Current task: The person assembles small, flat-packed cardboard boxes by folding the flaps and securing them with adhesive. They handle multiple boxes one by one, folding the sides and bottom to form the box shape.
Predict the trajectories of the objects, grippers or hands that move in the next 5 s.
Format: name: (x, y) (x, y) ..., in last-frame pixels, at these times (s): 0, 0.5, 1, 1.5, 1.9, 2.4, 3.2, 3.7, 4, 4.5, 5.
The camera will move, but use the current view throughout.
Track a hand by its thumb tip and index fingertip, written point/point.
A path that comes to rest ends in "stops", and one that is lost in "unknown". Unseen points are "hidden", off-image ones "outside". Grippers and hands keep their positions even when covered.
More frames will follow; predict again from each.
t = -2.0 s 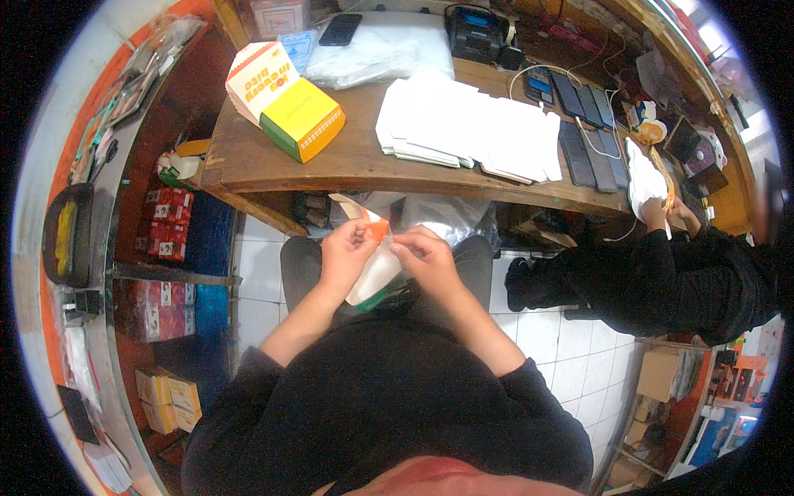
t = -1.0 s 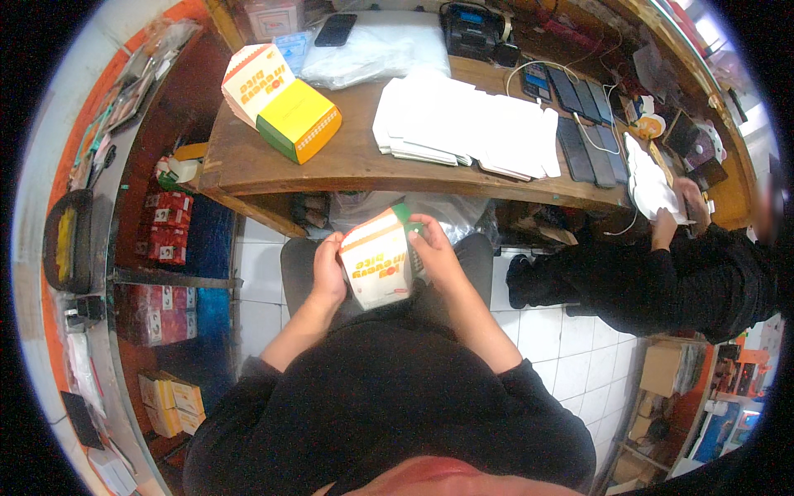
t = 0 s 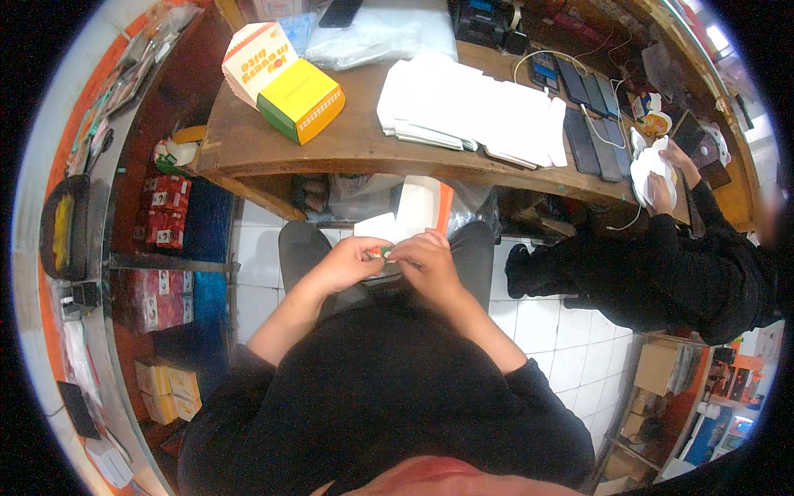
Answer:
yellow, green and orange printed food box: (407, 226) (407, 231) (400, 258) (384, 222) (367, 208) (362, 173) (340, 230) (281, 76) (281, 85) stops
left hand: (382, 262)/(393, 250) (380, 270)/(392, 258) (370, 243)/(357, 238) (334, 138)/(365, 146) (338, 135)/(346, 136) (340, 166)/(341, 157) (306, 194)/(317, 186) (245, 204)/(233, 177) (255, 223)/(244, 203) (278, 217)/(269, 195) (349, 380)/(402, 357)
right hand: (400, 262)/(395, 257) (395, 267)/(389, 258) (392, 214)/(395, 180) (401, 146)/(394, 155) (387, 168)/(391, 174) (381, 178)/(390, 140) (368, 239)/(362, 200) (297, 113)/(310, 63) (291, 128)/(294, 86) (433, 130)/(439, 106) (445, 124)/(451, 120)

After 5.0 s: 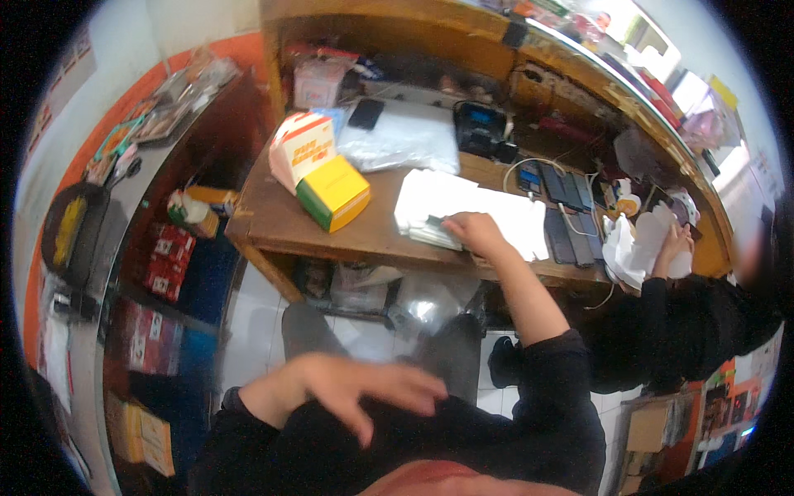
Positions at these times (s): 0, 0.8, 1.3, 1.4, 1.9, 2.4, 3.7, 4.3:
yellow and orange box blank with white inside: (474, 213) (483, 214) (487, 207) (489, 205) (541, 136) (537, 118) (489, 85) (464, 87)
left hand: (369, 428)/(418, 408) (275, 440)/(287, 437) (371, 299)/(406, 283) (400, 250)/(420, 237) (475, 142)/(466, 125) (493, 129)/(492, 133) (459, 104)/(458, 102) (433, 104)/(433, 104)
right hand: (448, 227)/(452, 223) (442, 228)/(440, 224) (449, 226)/(443, 218) (452, 222)/(446, 212) (509, 137)/(502, 128) (512, 133)/(510, 124) (479, 125)/(471, 103) outside

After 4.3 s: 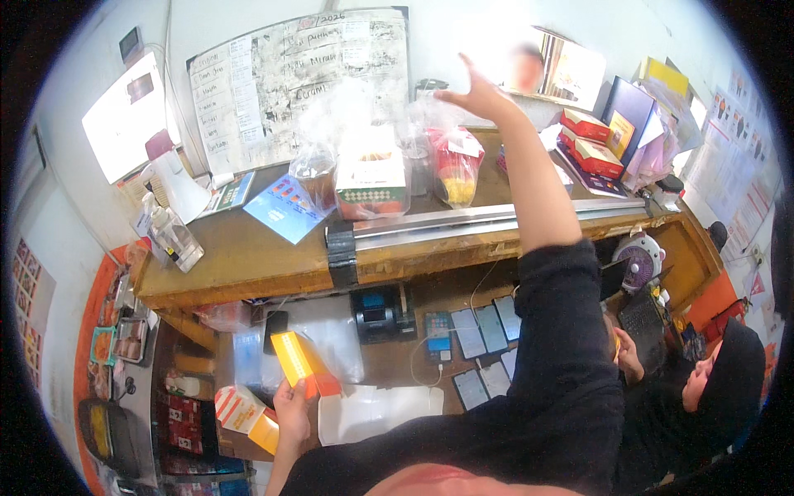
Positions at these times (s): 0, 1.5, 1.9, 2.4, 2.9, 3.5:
yellow and orange box blank with white inside: (310, 373) (327, 368) (331, 362) (314, 358) (315, 364) (349, 363)
clear plastic bag with red food carton: (455, 165) (502, 119) (506, 126) (497, 121) stops
left hand: (299, 382)/(301, 371) (316, 379)/(315, 375) (322, 371)/(323, 366) (304, 365)/(308, 357) (311, 371)/(314, 361) (343, 373)/(343, 359)
right hand: (432, 91)/(447, 75) (516, 70)/(515, 66) (509, 86)/(513, 85) (428, 219)/(414, 215) (341, 368)/(342, 357) (346, 380)/(350, 379)

